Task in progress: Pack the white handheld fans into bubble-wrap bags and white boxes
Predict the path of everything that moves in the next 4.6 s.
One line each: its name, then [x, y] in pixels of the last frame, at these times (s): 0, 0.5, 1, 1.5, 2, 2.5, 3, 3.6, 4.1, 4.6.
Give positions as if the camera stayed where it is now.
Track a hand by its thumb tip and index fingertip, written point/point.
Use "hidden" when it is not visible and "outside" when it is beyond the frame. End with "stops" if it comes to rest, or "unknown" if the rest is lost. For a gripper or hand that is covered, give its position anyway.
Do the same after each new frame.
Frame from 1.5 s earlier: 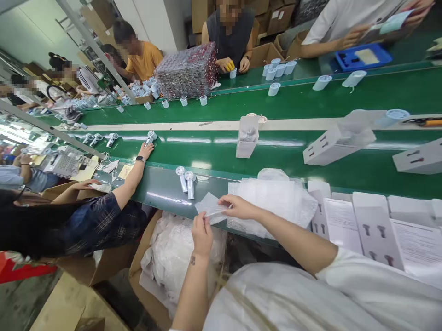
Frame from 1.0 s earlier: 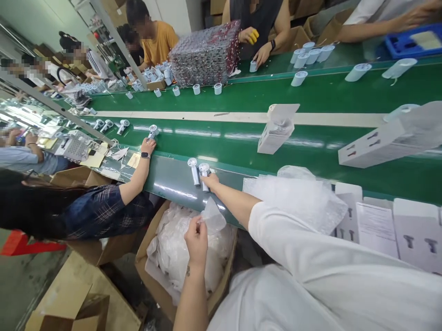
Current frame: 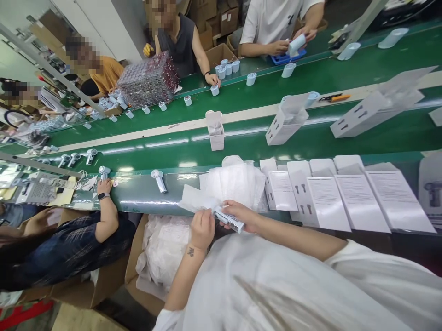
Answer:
white handheld fan: [227, 218] [228, 221] [235, 217] [244, 205] [221, 161] [220, 166] [249, 159] [230, 172] [209, 125] [215, 124]
bubble-wrap bag: [198, 200] [190, 210] [226, 217] [232, 213] [204, 171] [212, 169] [236, 163] [224, 177] [209, 127] hidden
white product box: [269, 182] [269, 182] [269, 182] [276, 186] [249, 147] [229, 164] [225, 172] [218, 180] [207, 133] [214, 130]
left hand: [210, 216]/[213, 210] [213, 217]/[214, 210] [215, 214]/[218, 213] [216, 193]/[219, 200] [177, 138]/[183, 151] [191, 146]/[190, 156] [241, 155]/[237, 155] [214, 183]/[211, 176] [212, 189]/[204, 185] [200, 181]/[194, 180]
right hand: [220, 211]/[220, 206] [218, 213]/[216, 214] [243, 199]/[244, 203] [268, 164]/[270, 159] [256, 132]/[258, 131] [230, 165]/[226, 157] [235, 165]/[233, 164] [236, 183]/[226, 163] [212, 136]/[211, 119] unknown

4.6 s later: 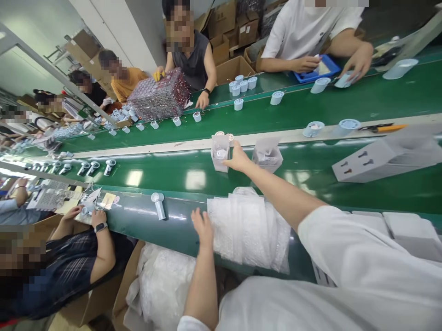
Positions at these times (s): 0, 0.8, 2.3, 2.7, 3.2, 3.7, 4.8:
white handheld fan: [223, 149] [237, 142] stops
white handheld fan: [159, 205] [227, 222] [242, 266] [245, 284] [232, 275] [230, 258] [245, 223]
bubble-wrap bag: [218, 225] [202, 238] [203, 287] outside outside [264, 327] [283, 261]
white product box: [224, 149] [237, 143] stops
white product box: [311, 233] [311, 233] [311, 233] [311, 233] [311, 233] [343, 263] [252, 203]
left hand: [202, 214]/[196, 209] [221, 251]/[219, 240] [218, 268]/[222, 271] [212, 277]/[213, 285] [231, 280]/[211, 247] [212, 256]/[207, 242] [230, 221]/[227, 221]

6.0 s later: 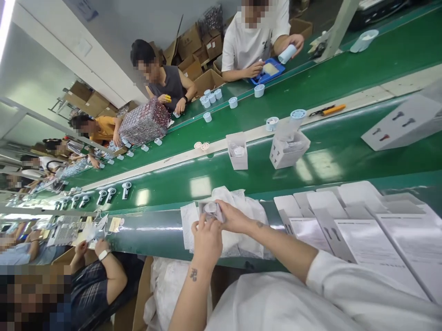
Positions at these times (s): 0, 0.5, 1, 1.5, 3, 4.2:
white handheld fan: [211, 210] [199, 160] [202, 172] stops
bubble-wrap bag: [211, 210] [200, 159] [205, 161] hidden hidden hidden
white product box: [214, 212] [200, 163] [204, 174] stops
bubble-wrap bag: hidden hidden hidden [184, 290] [186, 301] [150, 295]
left hand: [215, 231]/[221, 224] [216, 243]/[205, 229] [222, 253]/[212, 235] [194, 288]/[185, 283] [201, 300]/[201, 292] [165, 292]/[165, 276]
right hand: [219, 228]/[213, 204] [204, 174]/[204, 158] [210, 191]/[209, 185] [226, 236]/[222, 221] [195, 247]/[199, 267] [182, 245]/[183, 239]

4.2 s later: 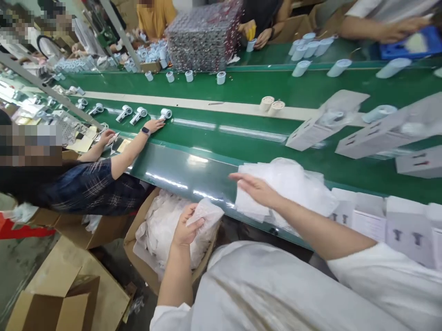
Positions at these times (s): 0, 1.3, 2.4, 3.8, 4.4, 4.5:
bubble-wrap bag: [205, 217] [252, 183] [256, 182] hidden hidden hidden
bubble-wrap bag: hidden [291, 179] [325, 161] [249, 187] [247, 193] [234, 175]
left hand: [203, 221]/[199, 208] [235, 177]/[231, 172] [268, 172]/[263, 173] [233, 166]/[229, 167] [244, 196]/[237, 193] [235, 185]/[227, 184]
right hand: [237, 187]/[231, 183] [244, 169]/[243, 160] [336, 125]/[320, 122] [264, 183]/[264, 177] [283, 170]/[282, 164] [284, 165]/[284, 157]

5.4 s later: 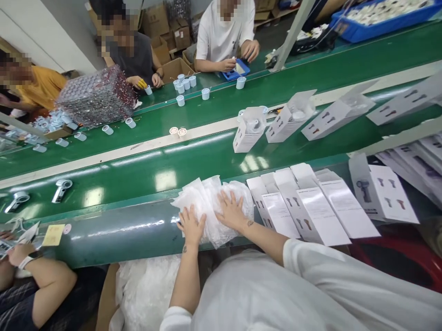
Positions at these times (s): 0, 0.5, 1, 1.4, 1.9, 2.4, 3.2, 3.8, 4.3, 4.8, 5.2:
bubble-wrap bag: hidden hidden [161, 277] [145, 292] [152, 259] [181, 248] [195, 253] [187, 267] [187, 254] [179, 236] [179, 236]
left hand: [202, 215]/[190, 207] [186, 249]/[187, 243] [166, 269]/[162, 270] [135, 313]/[138, 311] [139, 294]/[143, 284] [171, 253]/[178, 248] [180, 244]/[182, 240] [160, 254]/[165, 254] [179, 261]/[180, 261] [147, 317]/[147, 319] [139, 315]/[138, 317]
right hand: [216, 212]/[217, 197] [196, 222]/[191, 211] [180, 245]/[179, 237] [138, 282]/[143, 273] [151, 243]/[156, 233] [172, 241]/[165, 227] [175, 235]/[181, 231] [175, 244]/[181, 239] [173, 243]/[176, 223] [175, 217]/[171, 210] [188, 240]/[183, 223]

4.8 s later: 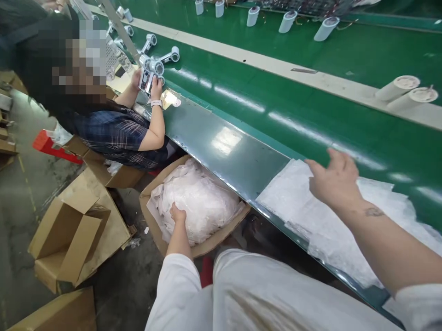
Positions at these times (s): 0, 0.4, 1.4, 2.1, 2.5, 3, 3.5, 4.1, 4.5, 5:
bubble-wrap bag: hidden hidden hidden [200, 197] [226, 202] [267, 199] [271, 193] [283, 196] [267, 180] [268, 177]
left hand: [189, 204]/[186, 204] [192, 199]/[190, 199] [273, 196]/[275, 195] [208, 201]/[208, 198] [225, 216]/[222, 202] [262, 202]/[259, 193] [287, 207]/[267, 191] [277, 206]/[266, 196] [251, 170]/[247, 174] [258, 184]/[258, 181]
right hand: [297, 173]/[295, 162] [273, 201]/[277, 183] [305, 169]/[307, 163] [279, 189]/[280, 182] [235, 188]/[230, 185] [277, 205]/[271, 191] [281, 196]/[277, 179] [298, 184]/[304, 172] [277, 177]/[274, 173] [274, 174]/[273, 171]

